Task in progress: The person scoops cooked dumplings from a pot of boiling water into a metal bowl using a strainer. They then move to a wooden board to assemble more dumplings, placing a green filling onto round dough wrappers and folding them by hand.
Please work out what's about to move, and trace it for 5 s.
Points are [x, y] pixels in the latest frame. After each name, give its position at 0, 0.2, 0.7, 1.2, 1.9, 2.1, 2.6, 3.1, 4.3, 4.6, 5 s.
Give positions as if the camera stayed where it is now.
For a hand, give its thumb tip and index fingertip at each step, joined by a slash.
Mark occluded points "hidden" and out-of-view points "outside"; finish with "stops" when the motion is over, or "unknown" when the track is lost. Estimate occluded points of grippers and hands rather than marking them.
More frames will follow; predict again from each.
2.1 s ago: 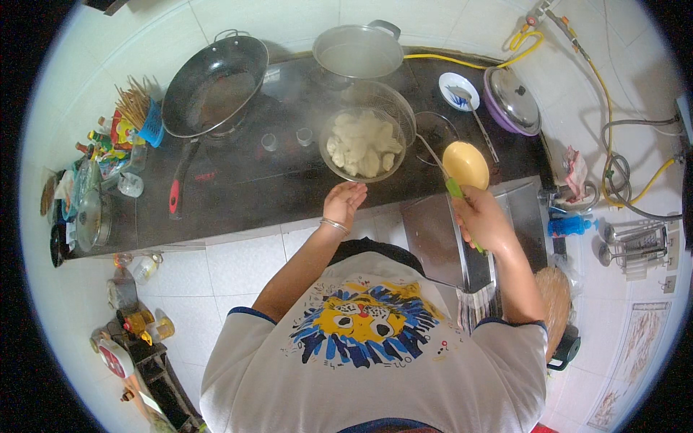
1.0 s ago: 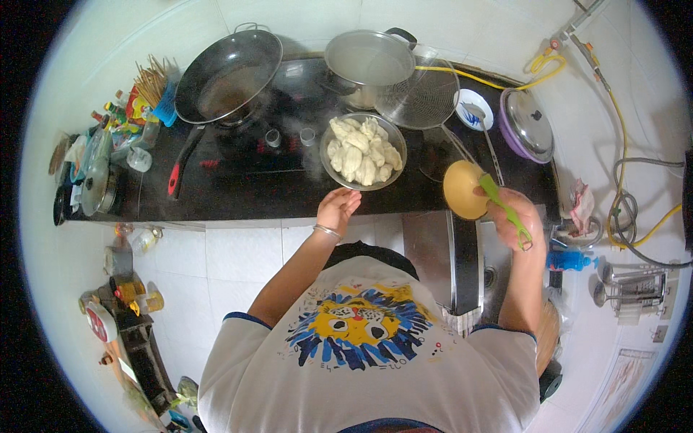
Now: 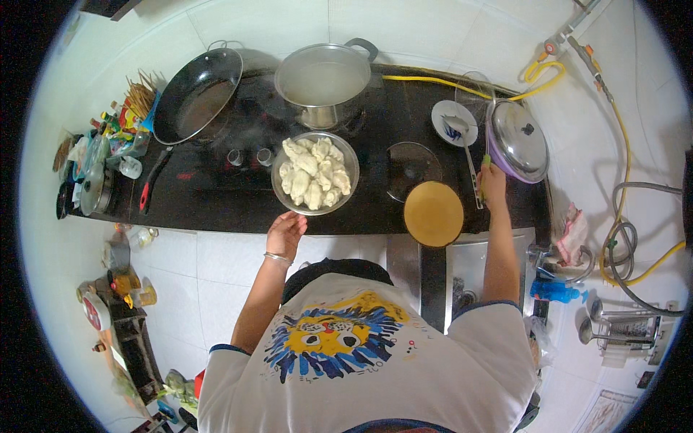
wire strainer with green handle: [484, 121] [473, 129] [463, 140] stops
metal bowl of cooked dumplings: [315, 173] [315, 173] [315, 173] [315, 173] [315, 187] [314, 190] [264, 225] [174, 236] [143, 205] stops
round stove knob: [264, 157] [264, 157] [264, 157] [264, 157] [264, 157] [264, 157] [264, 157] [264, 157] [264, 157] [264, 157] [278, 148]
left hand: [292, 218]/[295, 212] [292, 220]/[294, 213] [291, 215]/[293, 213] [278, 195]/[278, 196] [277, 201]/[274, 201] [275, 206]/[272, 206] [236, 246]/[234, 246] [165, 253]/[164, 254] [193, 223]/[194, 216] [219, 227]/[221, 220] [224, 236]/[225, 228]
right hand: [482, 165]/[479, 167] [480, 174]/[486, 169] [472, 187]/[479, 182] [368, 163]/[367, 164] [361, 181]/[362, 179] [360, 184]/[360, 183] [308, 211]/[310, 207] [205, 221]/[208, 218] [251, 190]/[256, 185] [275, 166]/[281, 153] [279, 153]/[284, 147]

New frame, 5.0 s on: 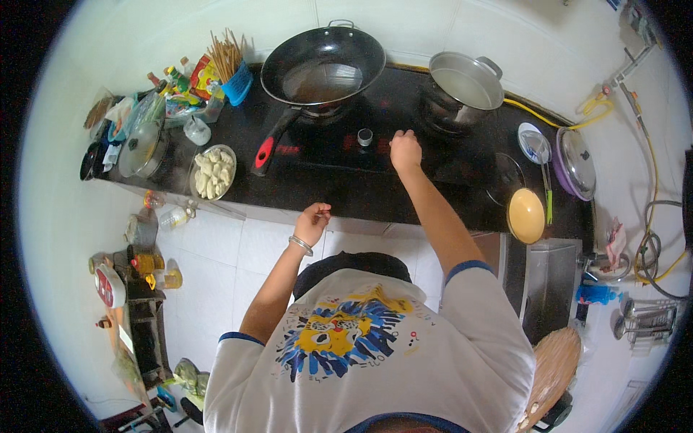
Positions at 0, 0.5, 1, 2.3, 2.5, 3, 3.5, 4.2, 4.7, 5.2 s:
left hand: [326, 218]/[329, 209] [334, 223]/[337, 216] [372, 285]/[377, 283] outside outside outside outside outside outside outside
right hand: [397, 143]/[402, 138] [391, 174]/[409, 161] [402, 325]/[412, 323] outside outside outside stops

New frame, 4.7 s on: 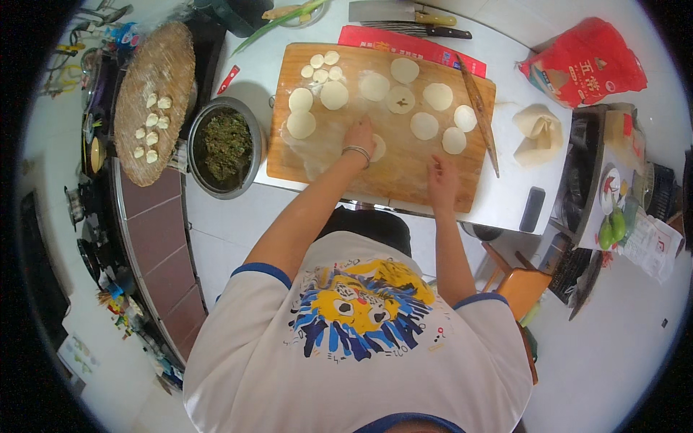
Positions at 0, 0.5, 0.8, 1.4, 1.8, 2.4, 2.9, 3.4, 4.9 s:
round dough wrapper: [376, 147] [370, 149] [280, 160] [197, 190] [205, 188] [207, 189] [202, 179] [203, 176] [193, 174]
metal filling spoon: hidden hidden hidden hidden hidden hidden [224, 151] [221, 169] [229, 145]
left hand: [374, 140]/[368, 129] [364, 147]/[362, 142] [270, 156]/[283, 144] [192, 189]/[201, 179] [202, 186]/[209, 177] [204, 186]/[211, 177] [191, 171]/[208, 165] [188, 162]/[213, 158] [182, 166]/[199, 159]
right hand: [431, 166]/[435, 158] [420, 174]/[424, 165] [356, 165]/[357, 154] [249, 165]/[254, 164] [249, 149]/[255, 149] [255, 162]/[257, 161] [244, 160]/[240, 157] [239, 180]/[236, 175] [248, 157]/[250, 152]

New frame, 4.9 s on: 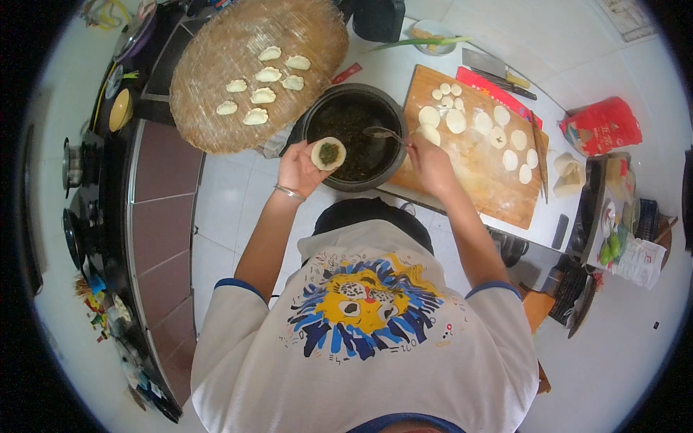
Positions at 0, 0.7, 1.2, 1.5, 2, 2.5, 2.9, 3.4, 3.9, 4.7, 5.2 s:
round dough wrapper: [328, 154] [316, 171] [326, 169] [346, 160] [361, 156] [360, 149] [361, 149] [364, 144] [362, 141] stops
metal filling spoon: [388, 134] [381, 142] [377, 146] [374, 146] [389, 156] [395, 133] [388, 150] [387, 153] [392, 148] [386, 144] [383, 145]
left hand: [304, 142]/[330, 141] [297, 164]/[316, 159] [302, 159]/[327, 157] [317, 145]/[348, 146] [331, 134]/[364, 138] [332, 133]/[362, 132] [334, 132]/[363, 130] [336, 131]/[365, 126] [331, 132]/[361, 123] stops
right hand: [412, 151]/[413, 148] [381, 163]/[380, 162] [400, 150]/[396, 147] [402, 161]/[400, 155] [413, 177]/[410, 171] [418, 164]/[422, 166] [410, 176]/[409, 170] [408, 180]/[407, 170] [406, 179]/[407, 170] [408, 175]/[407, 167] [410, 172]/[403, 162]

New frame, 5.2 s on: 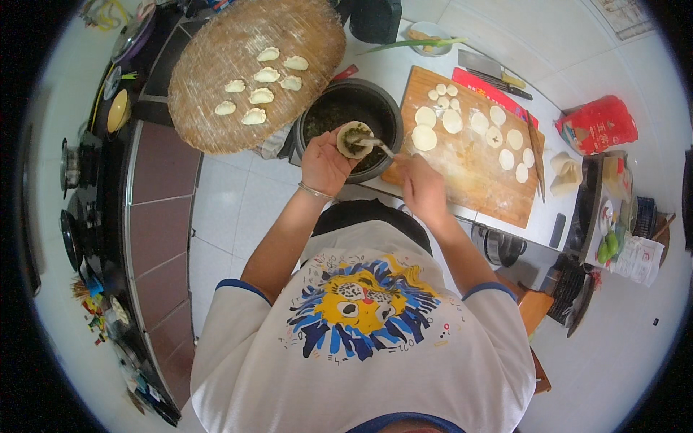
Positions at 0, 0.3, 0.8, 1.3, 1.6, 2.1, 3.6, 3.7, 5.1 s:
round dough wrapper: [355, 140] [351, 140] [341, 140] [419, 146] [472, 168] [491, 187] [480, 182] [480, 182] [485, 188]
metal filling spoon: [380, 144] [377, 140] [372, 151] [368, 160] stops
left hand: [325, 131]/[354, 123] [322, 132]/[350, 124] [309, 133]/[340, 125] [391, 126]/[423, 128] [450, 143]/[476, 151] [486, 174]/[493, 174] [475, 169]/[482, 173] [476, 168]/[483, 173] [478, 171]/[487, 178]
right hand: [407, 171]/[400, 160] [404, 165]/[401, 157] [363, 163]/[364, 157] [445, 171]/[453, 160] [478, 197]/[482, 187] [498, 211]/[502, 203] [497, 188]/[500, 177] [499, 188]/[503, 175] [492, 199]/[500, 188]

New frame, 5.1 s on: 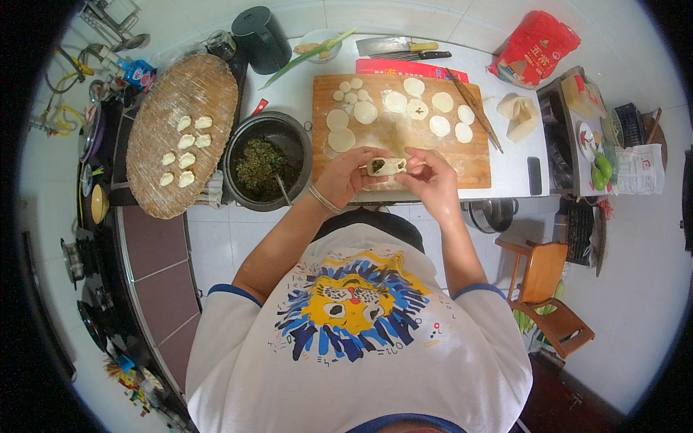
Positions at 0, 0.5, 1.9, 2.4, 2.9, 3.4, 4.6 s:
round dough wrapper: [387, 166] [385, 167] [388, 162] [388, 167] [393, 173] [390, 178] [394, 182]
left hand: [367, 152]/[386, 155] [371, 156]/[388, 157] [376, 148]/[393, 151] [382, 153]/[398, 156] [380, 153]/[399, 159] [383, 155]/[398, 167] [387, 151]/[401, 168]
right hand: [402, 174]/[407, 159] [403, 172]/[407, 168] [400, 169]/[402, 154] [400, 172]/[400, 161] [405, 172]/[404, 160] [399, 176]/[399, 170] [399, 174]/[396, 167]

